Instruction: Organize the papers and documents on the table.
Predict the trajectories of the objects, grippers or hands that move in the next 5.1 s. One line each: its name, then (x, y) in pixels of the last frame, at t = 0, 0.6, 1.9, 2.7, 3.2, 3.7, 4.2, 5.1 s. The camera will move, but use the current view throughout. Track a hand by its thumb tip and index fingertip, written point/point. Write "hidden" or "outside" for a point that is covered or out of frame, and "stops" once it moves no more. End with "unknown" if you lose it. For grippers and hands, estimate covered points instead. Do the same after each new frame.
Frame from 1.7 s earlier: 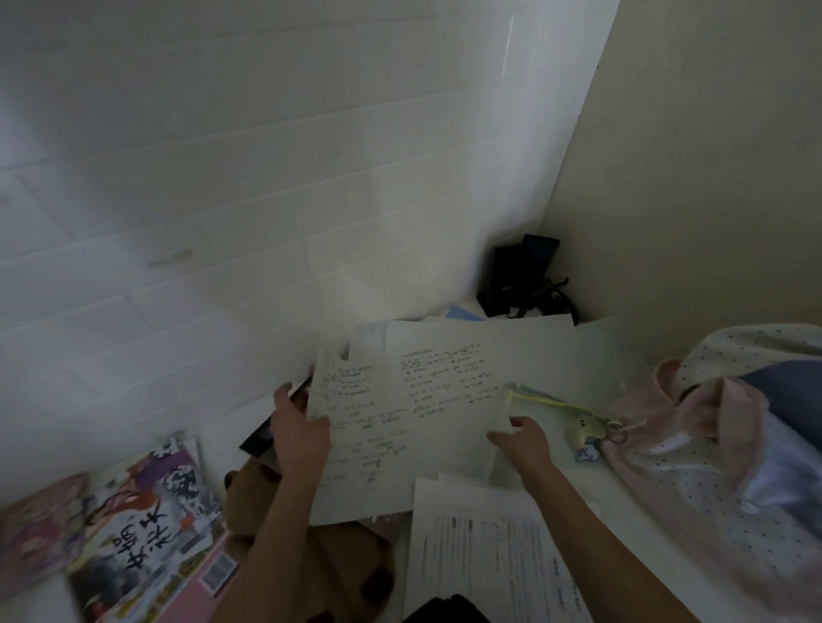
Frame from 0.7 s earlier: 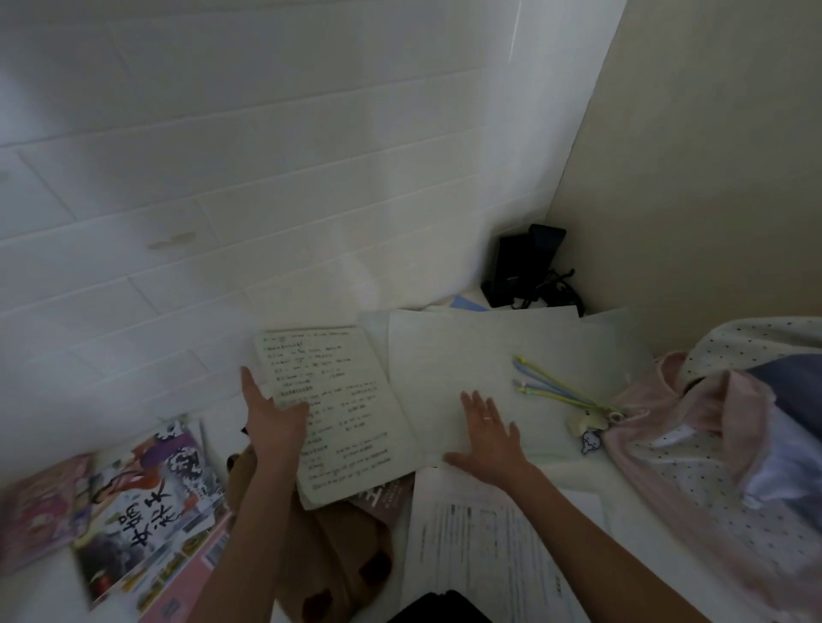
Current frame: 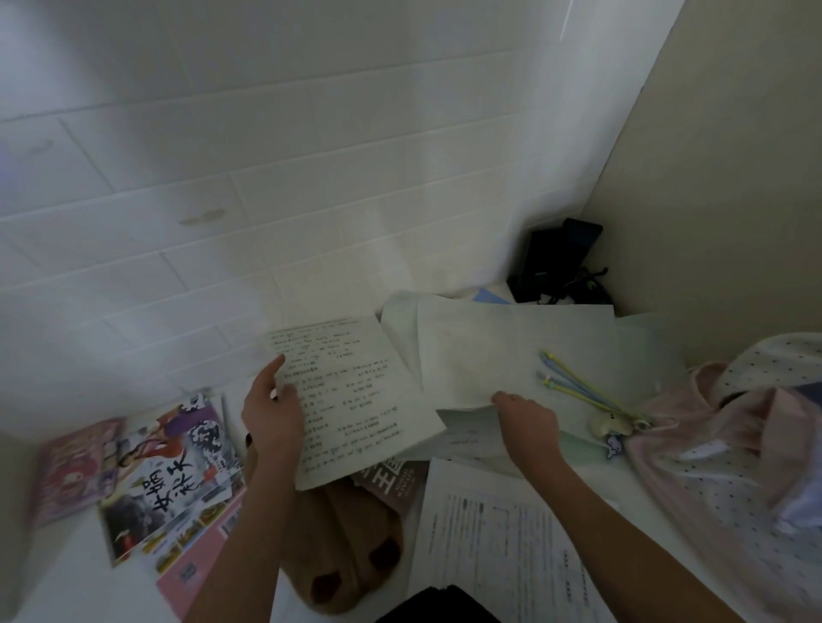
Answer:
stack of papers: (353, 398) (369, 405) (380, 398) (369, 414) (315, 423) (346, 429) (358, 452) (372, 416)
pale sheet with small handwriting: (516, 360) (473, 309) (399, 418) (365, 417) (303, 424) (328, 437) (319, 491) hidden
green sheet with large Chinese characters: (401, 328) (401, 328) (401, 328) (401, 328) (483, 365) (381, 303) (349, 375) (370, 387)
left hand: (283, 385)/(279, 356) (319, 388)/(329, 367) (373, 390)/(371, 365) (312, 391)/(287, 367) (240, 409)/(249, 376) (288, 398)/(303, 381) (320, 384)/(318, 385) (293, 367)/(340, 381)
right hand: (506, 423)/(498, 405) (491, 318)/(479, 317) (382, 407)/(399, 392) (460, 416)/(447, 386) (426, 417)/(443, 372) (408, 336)/(398, 331) (400, 413)/(436, 383) (429, 387)/(424, 375)

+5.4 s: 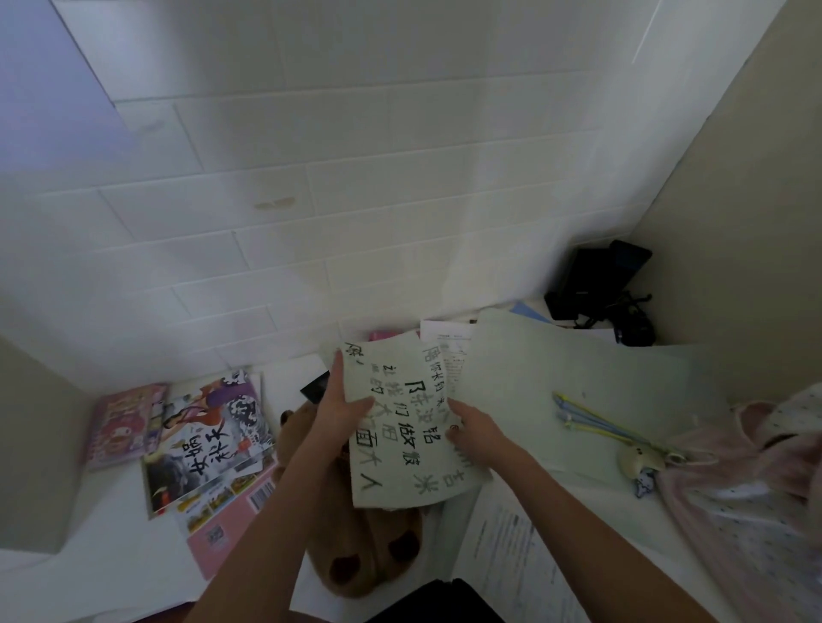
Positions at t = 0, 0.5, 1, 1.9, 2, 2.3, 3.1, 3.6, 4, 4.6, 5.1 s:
stack of papers: (406, 421) (390, 417) (389, 417) (386, 438) (387, 438) (390, 428) (397, 424) (360, 406) (359, 414) (366, 414) (390, 427)
green sheet with large Chinese characters: (406, 421) (395, 414) (394, 414) (363, 463) (362, 463) (368, 441) hidden hidden hidden hidden hidden
blank pale green sheet: (572, 388) (572, 388) (567, 385) (407, 393) (404, 399) (426, 397) (397, 424) (362, 403) (361, 412) (366, 413) (392, 427)
white printed exam paper: (447, 344) (447, 344) (447, 344) (447, 344) (447, 344) (447, 344) (447, 344) (447, 344) (447, 344) (526, 389) (449, 346)
left hand: (370, 399)/(340, 353) (343, 397)/(358, 384) (343, 397)/(357, 385) (375, 390)/(368, 392) (373, 394)/(365, 394) (372, 384)/(377, 395) (338, 361)/(360, 379) (329, 374)/(278, 350) (326, 383)/(277, 353) (325, 391)/(277, 348) (356, 393)/(355, 377)
right hand: (446, 428)/(440, 396) (488, 425)/(510, 389) (522, 430)/(521, 391) (442, 429)/(468, 417) (461, 421)/(497, 398) (357, 451)/(395, 402) (460, 427)/(445, 398) (456, 476)/(475, 408) (443, 465)/(461, 406) (482, 442)/(486, 402) (447, 385)/(435, 367)

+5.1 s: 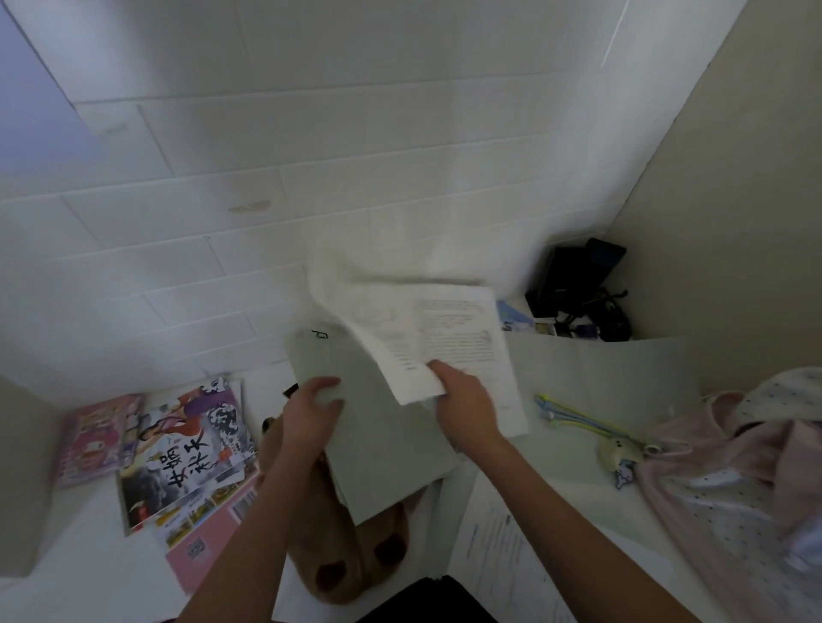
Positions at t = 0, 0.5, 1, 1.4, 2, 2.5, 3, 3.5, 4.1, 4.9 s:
stack of papers: (375, 430) (377, 464) (378, 464) (375, 465) (381, 440) (388, 418) (390, 423) (418, 328) (446, 352) (429, 343)
blank pale green sheet: (375, 430) (377, 474) (378, 474) (375, 475) hidden hidden hidden hidden hidden hidden
white printed exam paper: (430, 347) (384, 376) (386, 396) (386, 391) (379, 418) (392, 411) (387, 431) (425, 349) (452, 359) (432, 355)
left hand: (339, 397)/(338, 381) (348, 379)/(354, 385) (351, 398)/(348, 398) (353, 399)/(351, 400) (310, 413)/(317, 413) (351, 413)/(303, 370) (351, 408)/(335, 371) (394, 344)/(386, 327) (418, 361)/(411, 347) (381, 365)/(376, 357)
right hand: (431, 386)/(418, 368) (421, 435)/(414, 420) (381, 452)/(404, 407) (402, 457)/(390, 421) (458, 399)/(454, 380) (456, 443)/(447, 404) (462, 448)/(450, 409) (444, 351)/(444, 324) (483, 345)/(484, 331) (468, 333)/(464, 314)

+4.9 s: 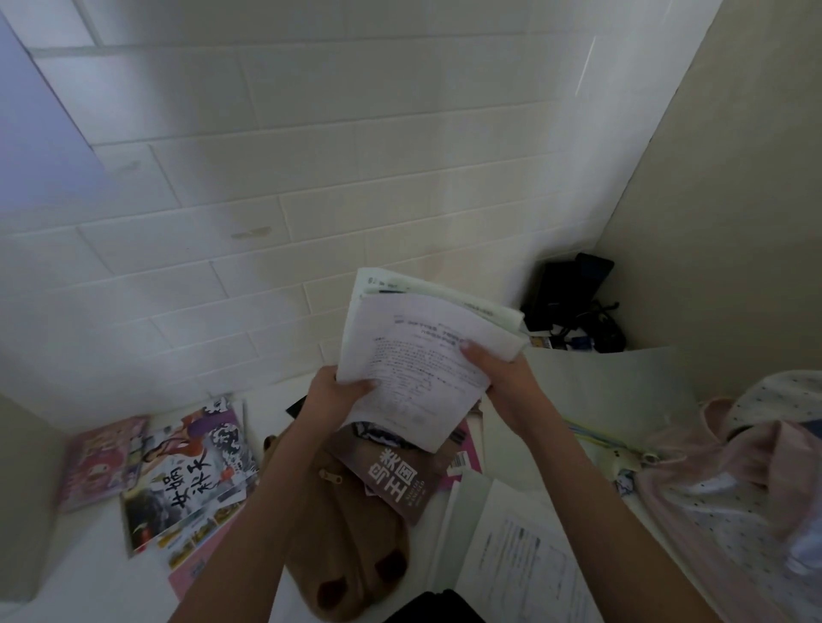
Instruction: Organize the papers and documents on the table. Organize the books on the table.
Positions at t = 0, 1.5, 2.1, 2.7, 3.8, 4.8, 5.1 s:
stack of papers: (424, 357) (435, 373) (439, 360) (341, 381) (359, 392) (365, 433) (362, 429)
white printed exam paper: (421, 365) (435, 378) (439, 360) (341, 381) (359, 392) (365, 433) (362, 429)
purple and maroon book: (392, 465) (392, 465) (392, 465) (403, 462) (492, 390) (482, 402) (552, 400)
left hand: (378, 379)/(373, 372) (409, 371)/(404, 349) (409, 362)/(409, 355) (305, 386)/(300, 378) (330, 403)/(315, 398) (339, 433)/(335, 422) (332, 430)/(327, 424)
right hand: (459, 345)/(456, 328) (464, 360)/(462, 340) (465, 360)/(465, 353) (393, 535)/(410, 437) (531, 421)/(537, 411) (524, 425)/(520, 437) (570, 431)/(572, 437)

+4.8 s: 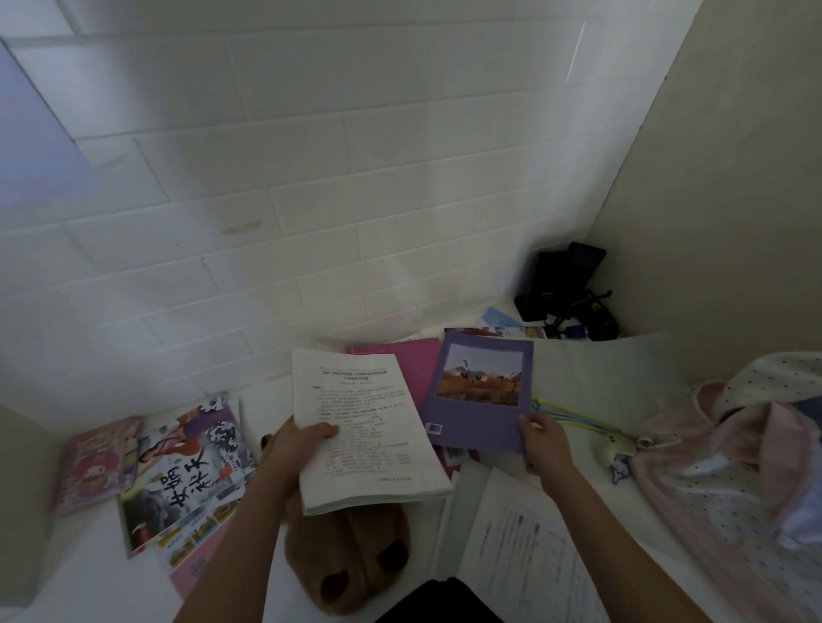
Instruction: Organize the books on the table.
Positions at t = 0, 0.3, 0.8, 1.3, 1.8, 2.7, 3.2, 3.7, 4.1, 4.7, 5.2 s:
stack of papers: (363, 426) (360, 423) (337, 407) (332, 408) (333, 406) (340, 412) (335, 415) (459, 436) (598, 529) (610, 598) (589, 565)
white printed exam paper: (363, 426) (360, 423) (337, 407) (332, 408) (333, 406) (340, 412) (335, 415) (459, 436) (598, 529) (610, 598) (596, 566)
purple and maroon book: (480, 392) (549, 388) (561, 382) stops
pink and blue English textbook: (414, 372) (414, 372) (414, 372) (414, 372) (443, 357) (491, 363) (448, 398) (457, 407) stops
white printed worksheet: (527, 550) (527, 550) (527, 550) (527, 550) (527, 550) (527, 550) (527, 550) (527, 550) (527, 550) (573, 492) (556, 518)
left hand: (337, 428)/(333, 416) (331, 424)/(325, 419) (312, 418)/(312, 416) (310, 420)/(310, 426) (311, 423)/(316, 423) (318, 425)/(315, 424) (314, 426)/(314, 426) (427, 428)/(428, 418) (496, 537)/(491, 487) outside/(536, 503) (512, 558)/(462, 490)
right hand: (522, 414)/(518, 426) (566, 419)/(568, 425) (461, 443)/(474, 409) (435, 468)/(414, 434) (492, 411)/(492, 422) (516, 392)/(530, 382) (482, 465)/(472, 459) (559, 438)/(531, 462) (645, 487)/(643, 468) (625, 518)/(613, 505) (614, 498)/(606, 499)

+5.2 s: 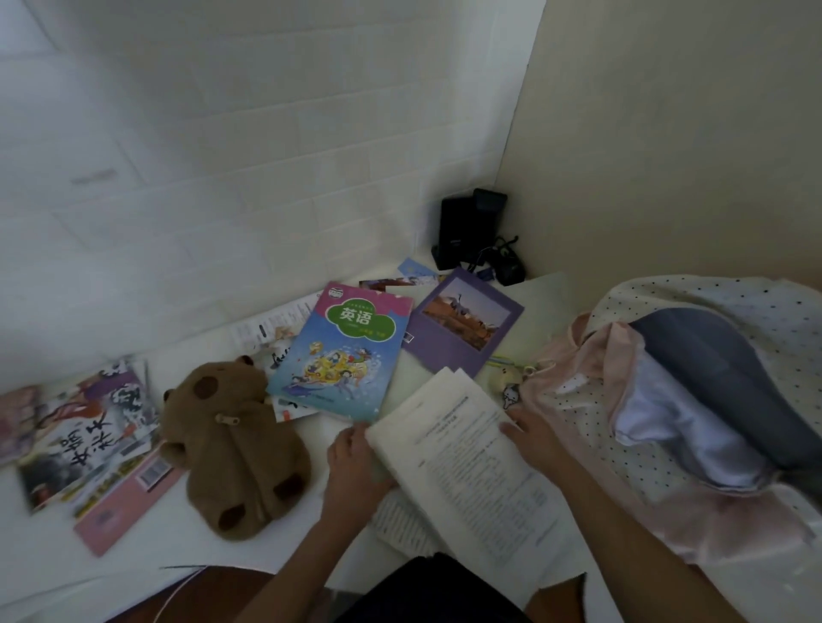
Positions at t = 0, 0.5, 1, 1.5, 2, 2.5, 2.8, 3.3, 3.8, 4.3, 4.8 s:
stack of papers: (473, 478) (480, 454) (478, 424) (453, 404) (425, 442) (448, 452) (463, 452) (418, 366) (423, 361) (395, 359) (328, 377)
white printed exam paper: (478, 478) (483, 454) (487, 417) hidden hidden hidden hidden hidden hidden hidden hidden
white printed worksheet: (392, 430) (408, 413) (416, 423) hidden hidden hidden hidden hidden hidden hidden hidden
left hand: (403, 478)/(364, 426) (413, 439)/(427, 438) (384, 415)/(397, 421) (385, 391)/(418, 383) (393, 452)/(392, 450) (416, 453)/(390, 464) (440, 443)/(439, 438) (397, 378)/(384, 350) (399, 397)/(387, 364) (371, 380)/(362, 373) (314, 398)/(302, 396)
right hand: (500, 421)/(496, 422) (518, 416)/(507, 407) (530, 362)/(527, 379) (457, 418)/(464, 395) (479, 423)/(475, 400) (491, 415)/(505, 405) (484, 421)/(499, 415) (446, 357)/(441, 328) (439, 385)/(437, 350) (445, 391)/(444, 378) (463, 456)/(487, 434)

